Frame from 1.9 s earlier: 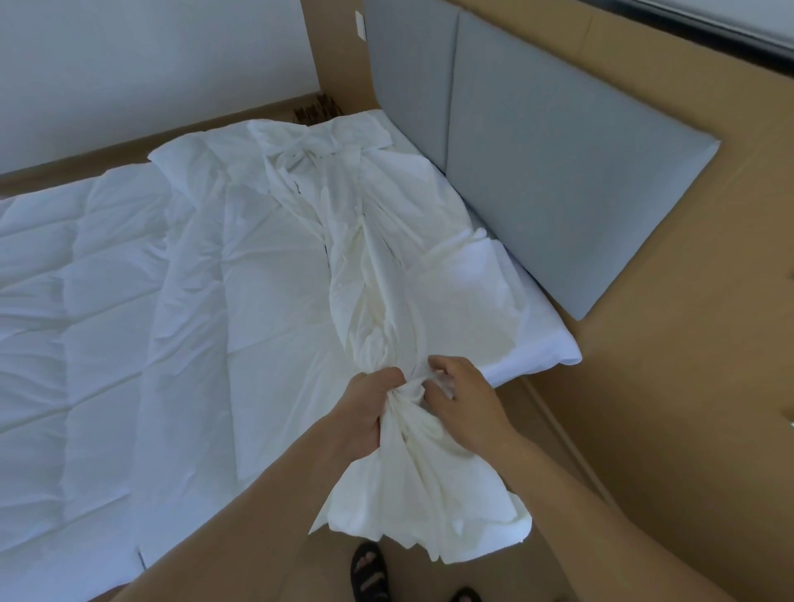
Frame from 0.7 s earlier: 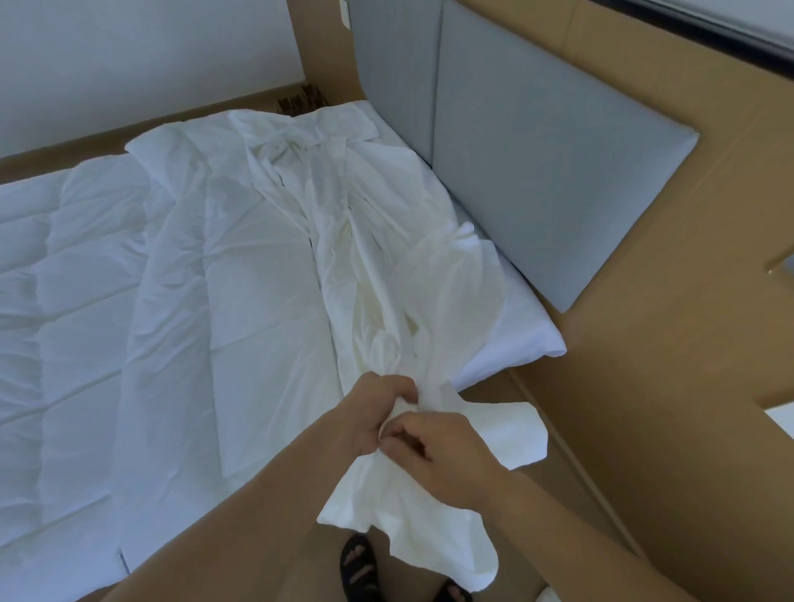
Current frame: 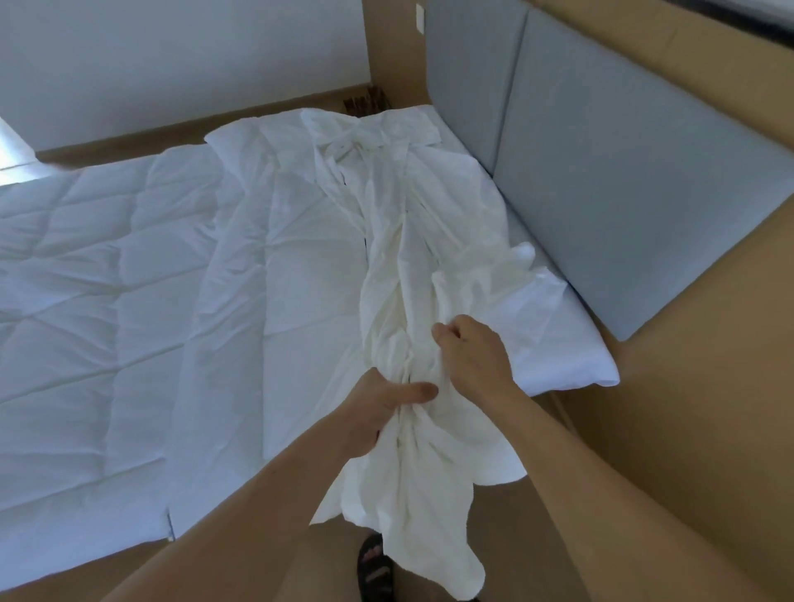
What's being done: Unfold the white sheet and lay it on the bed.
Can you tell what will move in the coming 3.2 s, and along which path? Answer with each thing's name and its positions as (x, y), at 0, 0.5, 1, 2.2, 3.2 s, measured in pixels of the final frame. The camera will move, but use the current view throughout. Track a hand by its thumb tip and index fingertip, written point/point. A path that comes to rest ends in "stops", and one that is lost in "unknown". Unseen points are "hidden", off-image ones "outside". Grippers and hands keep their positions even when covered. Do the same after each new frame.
white sheet: (409, 329) (409, 317) (407, 322) (436, 349) (388, 311)
left hand: (442, 395)/(436, 371) (396, 366)/(410, 358) (401, 405)/(410, 404) (462, 418)/(449, 398) (385, 372)/(391, 341)
right hand: (435, 326)/(448, 352) (460, 329)/(459, 312) (431, 375)/(421, 401) (460, 412)/(455, 423) (406, 301)/(401, 293)

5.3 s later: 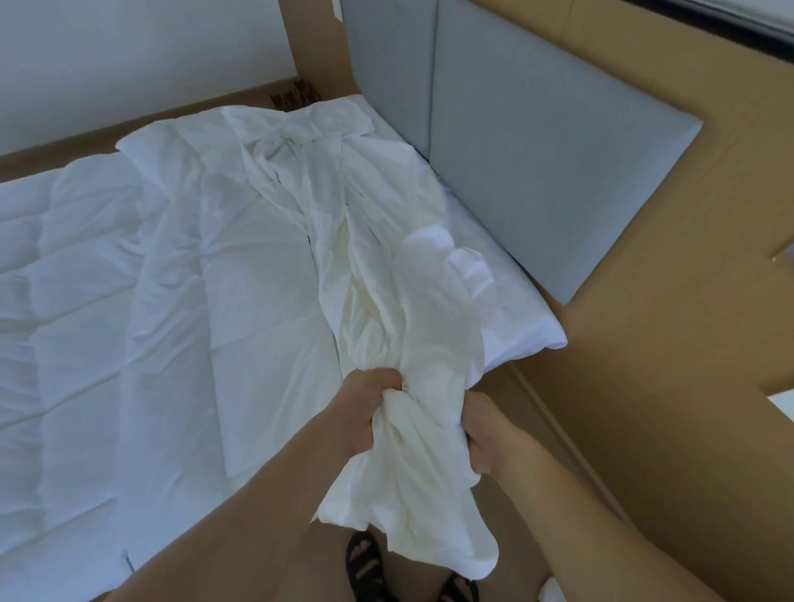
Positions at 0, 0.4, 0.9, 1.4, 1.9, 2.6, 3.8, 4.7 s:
white sheet: (391, 320) (390, 315) (375, 312) (351, 310) (343, 280) (375, 277) (385, 288) (390, 270)
left hand: (405, 391)/(410, 383) (415, 375)/(412, 366) (369, 359)/(376, 352) (344, 340)/(360, 343) (350, 324)/(352, 321) (359, 284)/(355, 289) (397, 318)/(400, 317) (401, 298)/(387, 310)
right hand: (435, 394)/(425, 406) (456, 358)/(447, 367) unknown

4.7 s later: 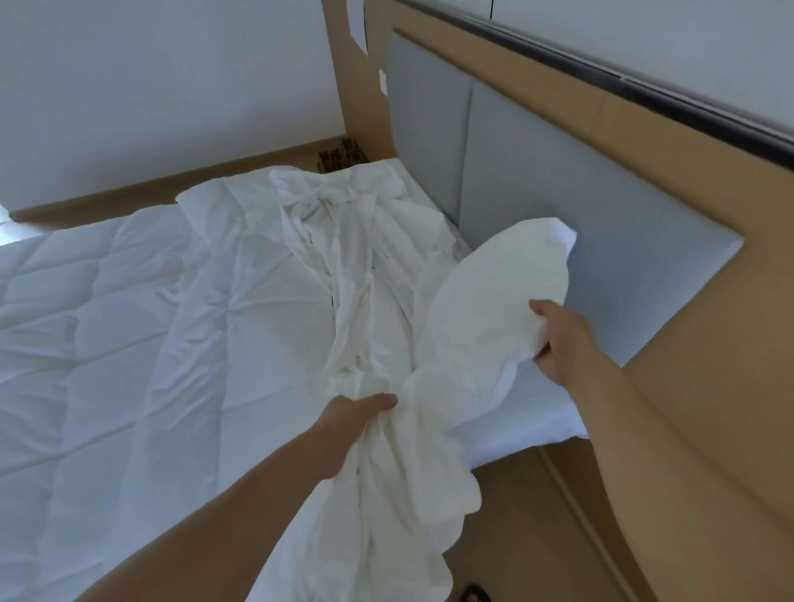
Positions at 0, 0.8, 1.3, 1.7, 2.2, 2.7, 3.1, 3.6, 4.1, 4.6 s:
white sheet: (397, 366) (420, 384) (436, 380) (437, 367) (427, 380) (426, 380) (418, 372) (413, 379) (404, 397) (411, 392)
left hand: (403, 402)/(390, 407) (456, 458)/(461, 467) (477, 459)/(477, 461) (472, 455)/(478, 448) (483, 434)/(490, 461) (469, 436)/(472, 442) (450, 435)/(456, 430) (442, 451)/(448, 444) (443, 440)/(443, 467) (440, 456)/(444, 454)
right hand: (519, 303)/(519, 302) (461, 462)/(462, 471) (473, 479)/(481, 500) (480, 435)/(498, 460) (481, 446)/(491, 471) (445, 466)/(454, 482) (469, 413)/(472, 404) (450, 439)/(452, 440) (408, 478)/(400, 486) (472, 437)/(473, 410)

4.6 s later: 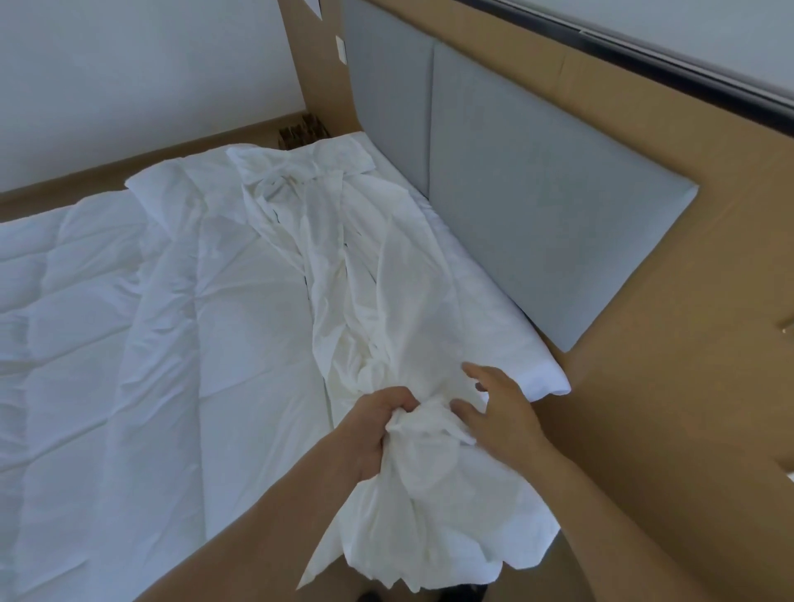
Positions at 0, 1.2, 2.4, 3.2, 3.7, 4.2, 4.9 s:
white sheet: (391, 357) (332, 341) (353, 324) (354, 325) (345, 331) (358, 329) (367, 313)
left hand: (423, 416)/(426, 415) (377, 399)/(386, 365) (362, 366)/(371, 359) (388, 371)/(404, 354) (365, 374)/(366, 338) (406, 354)/(412, 349) (415, 335)/(404, 313)
right hand: (453, 397)/(452, 372) (332, 290)/(328, 294) (390, 358)/(391, 358) (371, 298)/(385, 312) (335, 307)/(350, 318) (361, 309)/(371, 318) (379, 286)/(395, 297)

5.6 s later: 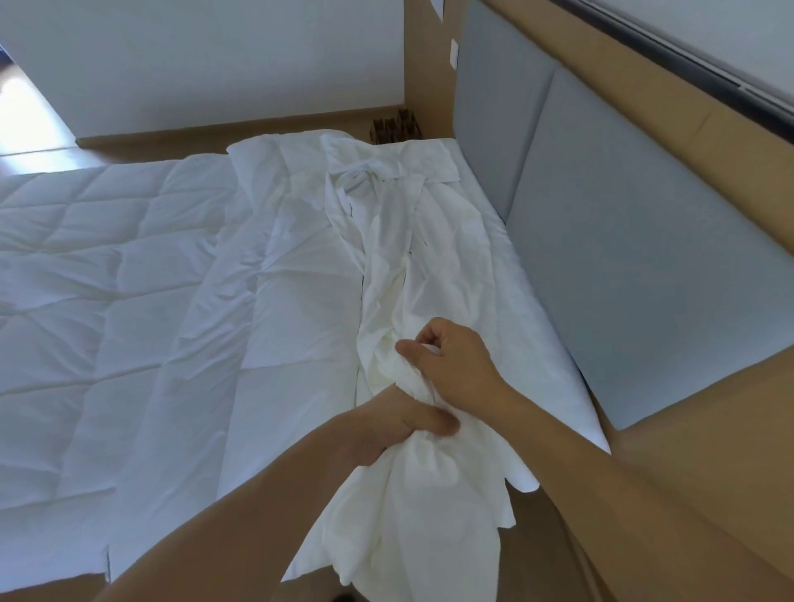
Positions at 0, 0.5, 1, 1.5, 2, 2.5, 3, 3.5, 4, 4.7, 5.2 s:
white sheet: (403, 366) (410, 367) (401, 371) (416, 363) (431, 357) (366, 350) (338, 346) (322, 350) (348, 348) (371, 348) (365, 356)
left hand: (456, 434)/(470, 407) (402, 437)/(424, 417) (442, 412)/(442, 400) (418, 397)/(421, 396) (426, 393)/(417, 385) (387, 398)/(399, 398) (311, 359)/(353, 384) (333, 376)/(354, 389) (355, 374)/(377, 380) (360, 369)/(386, 371) (374, 388)/(393, 395)
right hand: (396, 342)/(415, 351) (454, 378)/(472, 402) (415, 324)/(418, 364) (468, 413)/(457, 432) (524, 313)/(528, 310) (370, 256)/(358, 253) (352, 377)/(339, 381) (323, 369)/(340, 375) (408, 422)/(410, 441) (443, 420)/(446, 451) (406, 379)/(406, 374)

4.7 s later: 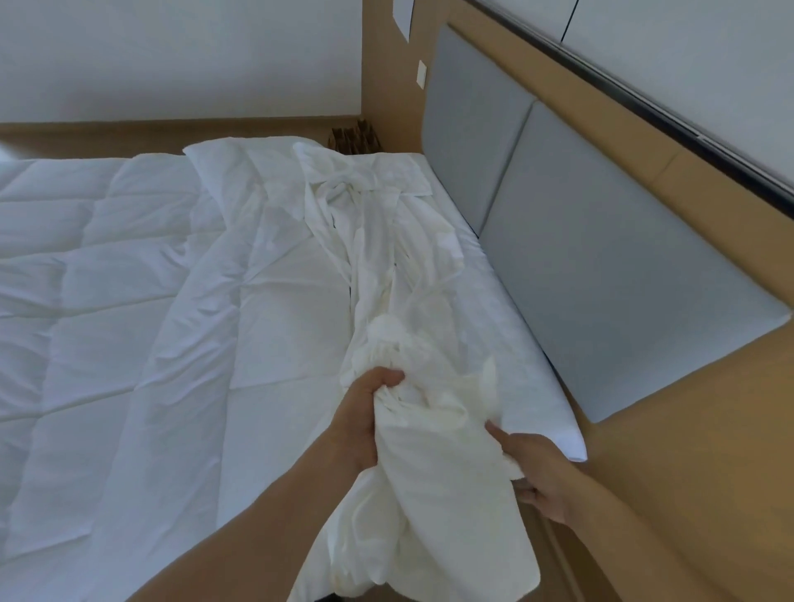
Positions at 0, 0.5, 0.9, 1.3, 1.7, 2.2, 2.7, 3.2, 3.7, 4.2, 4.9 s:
white sheet: (407, 362) (406, 370) (410, 372) (410, 374) (415, 377) (418, 375) (418, 373) (421, 373) (430, 367) (434, 360) (431, 367)
left hand: (408, 384)/(426, 384) (421, 401)/(431, 407) (410, 395)/(423, 405) (432, 410)/(434, 406) (428, 407)/(441, 412) (416, 412)/(426, 413) (414, 396)/(428, 403) (434, 417)/(448, 418) (439, 397)/(456, 398) (447, 377)/(473, 390) (468, 410)/(477, 409)
right hand: (480, 428)/(484, 457) (451, 391)/(450, 387) (468, 408)/(492, 419) (454, 394)/(455, 371) (425, 402)/(423, 414) (470, 366)/(483, 407) (491, 355)/(506, 381) (495, 331)/(500, 361) (491, 339)/(503, 364) (454, 370)/(461, 385) (449, 374)/(465, 393)

